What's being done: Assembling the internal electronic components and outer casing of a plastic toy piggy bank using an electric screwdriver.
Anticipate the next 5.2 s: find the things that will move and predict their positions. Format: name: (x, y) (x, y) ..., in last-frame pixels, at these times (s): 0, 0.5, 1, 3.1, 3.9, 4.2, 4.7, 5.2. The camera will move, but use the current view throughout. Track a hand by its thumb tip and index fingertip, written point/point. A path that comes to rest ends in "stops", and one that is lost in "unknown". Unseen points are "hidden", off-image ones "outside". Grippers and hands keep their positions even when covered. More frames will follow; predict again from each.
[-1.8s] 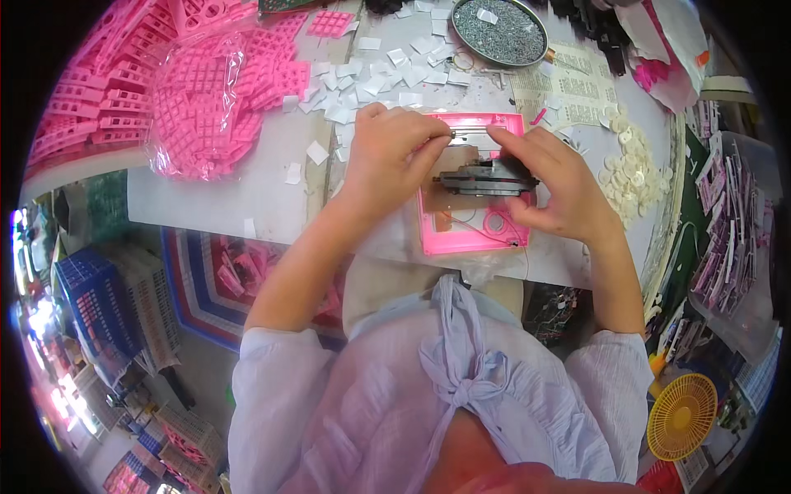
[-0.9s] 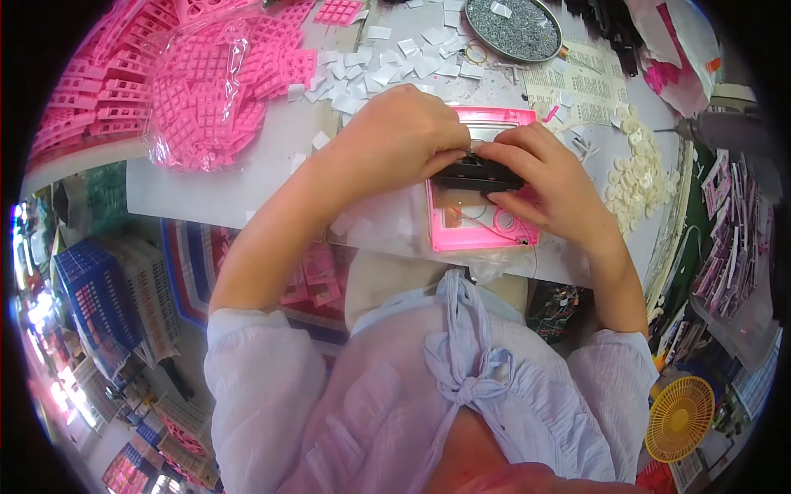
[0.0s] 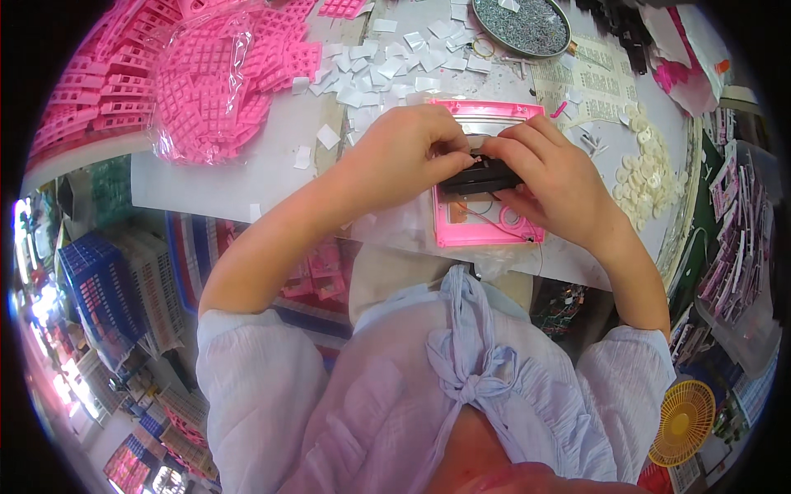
black plastic battery compartment: (480, 177) (475, 177) (473, 177) (505, 165) (505, 165) (505, 165) (488, 168) (486, 168)
grey electric screwdriver: (742, 125) (742, 125) (742, 125) hidden (737, 167) (699, 228) (666, 191) (646, 186)
left hand: (462, 159)/(456, 152) (464, 158)/(455, 153) (469, 161)/(459, 164) (516, 25)/(511, 23) (532, 124)/(527, 114) (491, 179)/(495, 174) (476, 188)/(467, 157) (478, 190)/(470, 157)
right hand: (509, 190)/(485, 148) (506, 189)/(490, 163) (497, 201)/(502, 171) unknown

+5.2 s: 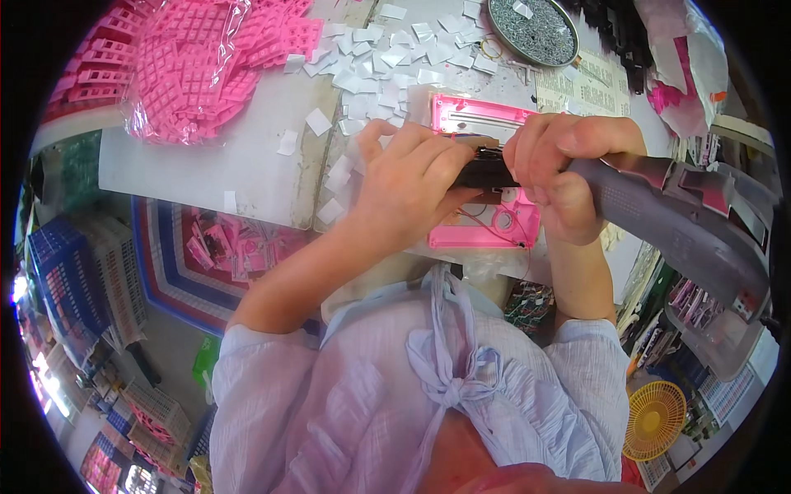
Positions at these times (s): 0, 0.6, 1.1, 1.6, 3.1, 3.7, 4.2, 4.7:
black plastic battery compartment: (484, 170) (486, 172) (496, 173) (487, 169) (476, 179) (467, 176) (475, 173) (491, 168)
grey electric screwdriver: (655, 210) (654, 201) (698, 152) (701, 67) (701, 67) (701, 67) (701, 67) (678, 111)
left hand: (473, 191)/(471, 158) (470, 196)/(469, 157) (469, 151)/(465, 125) (467, 142)/(463, 133) (446, 164)/(453, 155) (472, 156)/(460, 150) (476, 147)/(464, 144) (479, 150)/(466, 145)
right hand: (545, 190)/(570, 131) (549, 183)/(570, 124) (682, 151)/(671, 61) (510, 195)/(520, 142) (501, 194)/(487, 157) (503, 197)/(495, 160) (510, 201)/(505, 154) unknown

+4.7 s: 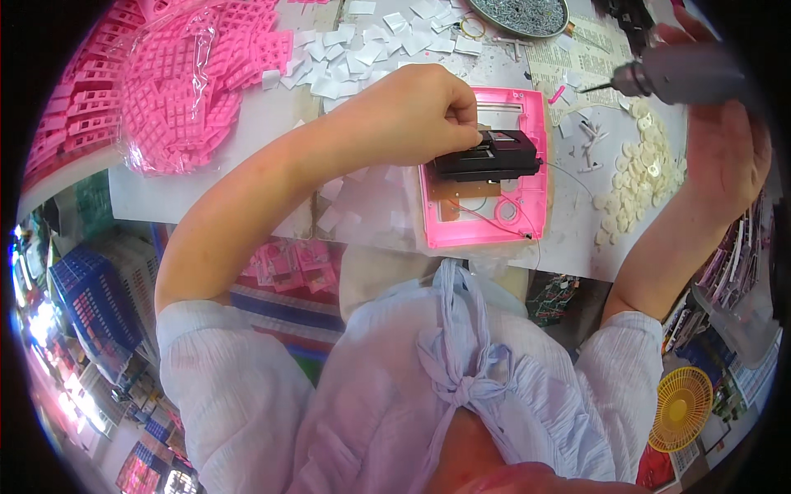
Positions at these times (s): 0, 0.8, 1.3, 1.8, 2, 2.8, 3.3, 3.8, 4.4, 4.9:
black plastic battery compartment: (487, 157) (523, 166) (495, 158) (487, 158) (483, 157) (484, 108) (490, 108) (514, 102) stops
grey electric screwdriver: (686, 74) (749, 196) (725, 241) (669, 211) (642, 234) hidden hidden (762, 175) hidden hidden
pink panel with circuit board: (486, 184) (486, 184) (486, 184) (486, 184) (486, 184) (486, 184) (494, 172) (504, 174) stops
left hand: (472, 139)/(459, 136) (512, 145)/(517, 141) (477, 184)/(473, 139) (479, 186)/(480, 137) (480, 187)/(479, 142) (465, 166)/(452, 106) (468, 134)/(462, 101) (514, 3)/(504, 5) (511, 120)/(509, 117) (515, 137)/(511, 133)

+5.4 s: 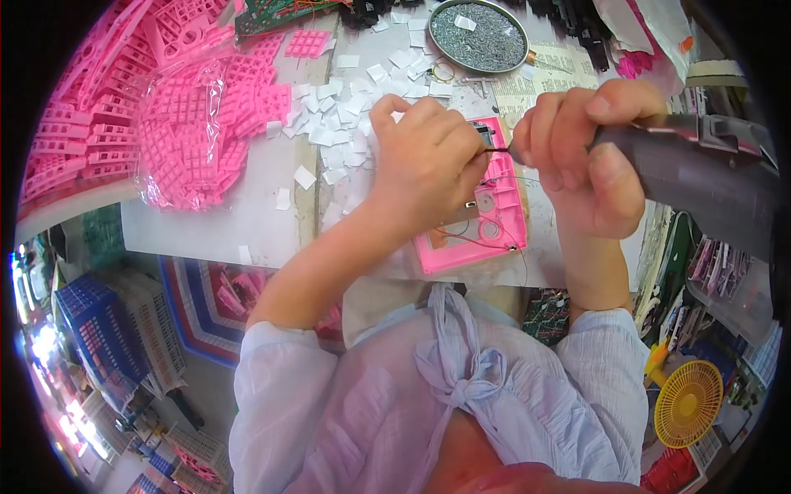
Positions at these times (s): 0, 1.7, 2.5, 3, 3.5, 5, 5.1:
grey electric screwdriver: (674, 167) hidden (687, 54) stops
round magenta knob: hidden (497, 222) (483, 203) (481, 206) (483, 206) hidden hidden
pink piggy bank front panel: hidden hidden hidden hidden hidden (508, 153) (479, 154)
printed Hello Kitty face card: hidden hidden hidden hidden hidden (505, 166) (488, 167)
left hand: (486, 160)/(477, 144) (485, 218)/(479, 212) (234, 42)/(234, 29) unknown
right hand: (601, 155)/(592, 85) (508, 212)/(510, 195) (499, 192)/(501, 178) (497, 191)/(493, 181) (491, 190)/(488, 160) (505, 257)/(514, 206) (498, 231)/(528, 164)

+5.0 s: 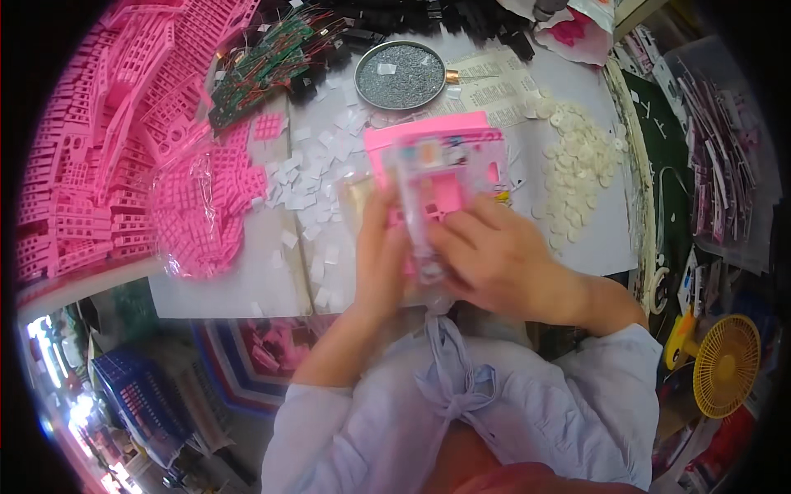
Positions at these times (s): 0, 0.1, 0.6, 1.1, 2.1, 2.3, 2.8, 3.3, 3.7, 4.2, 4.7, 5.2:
pink piggy bank front panel: (442, 179) (414, 189) (377, 201) (399, 204) (383, 201) (372, 204) (346, 198) (347, 214) (346, 214) (372, 184) (423, 222) (414, 230)
printed Hello Kitty face card: (439, 191) (417, 199) (367, 216) (376, 224) (382, 213) (368, 218) (345, 213) (333, 235) (334, 237) (368, 197) hidden hidden
left hand: (392, 213)/(401, 190) (378, 215)/(392, 203) (377, 239)/(299, 206) (389, 253)/(312, 214) (321, 204)/(329, 189) (301, 197)/(318, 187) (244, 204)/(272, 177) (251, 215)/(275, 178) (260, 220)/(276, 186) (292, 221)/(325, 199) (362, 223)/(359, 207) (373, 249)/(390, 223)
right hand: (463, 273)/(447, 226) (440, 252)/(435, 187) (418, 239)/(416, 185) (415, 257)/(420, 197) (445, 264)/(430, 211) (448, 276)/(429, 217) (434, 263)/(423, 191) (428, 278)/(404, 219) (428, 284)/(412, 221) (454, 244)/(451, 196) (472, 175)/(454, 153) (458, 216)/(438, 184)

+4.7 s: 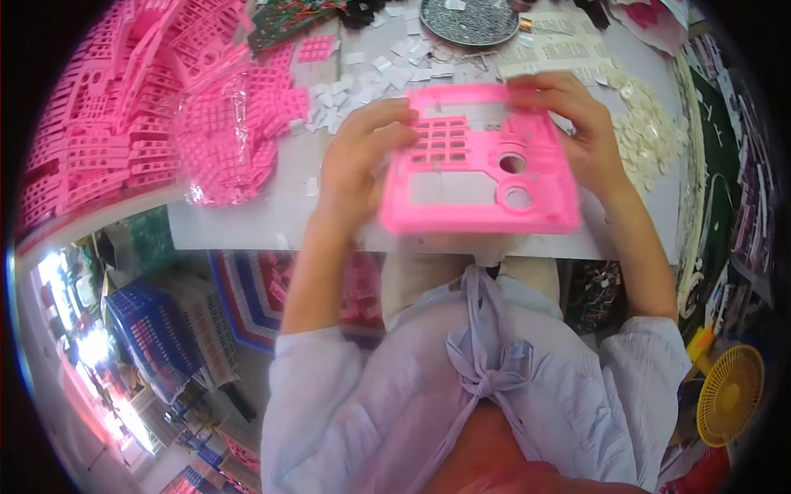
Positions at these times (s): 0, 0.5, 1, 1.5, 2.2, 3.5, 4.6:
grey electric screwdriver: (670, 14) (670, 14) (670, 14) (670, 14) hidden (635, 19) (633, 140)
pink piggy bank front panel: (480, 161) (466, 169) (470, 161) (464, 154) (466, 164) stops
small cream plastic disc: hidden hidden (624, 95) hidden hidden (494, 176) (494, 176)
left hand: (412, 152)/(412, 134) (418, 184)/(441, 158) (473, 219)/(485, 190) (507, 178)/(500, 211) (473, 217)/(479, 185) (496, 48)/(488, 52) (489, 208)/(494, 185)
right hand: (536, 122)/(521, 95) (513, 164)/(496, 126) (620, 122)/(621, 108) (515, 187)/(514, 170) (504, 168)/(500, 155) (612, 6)/outside (567, 168)/(560, 111)

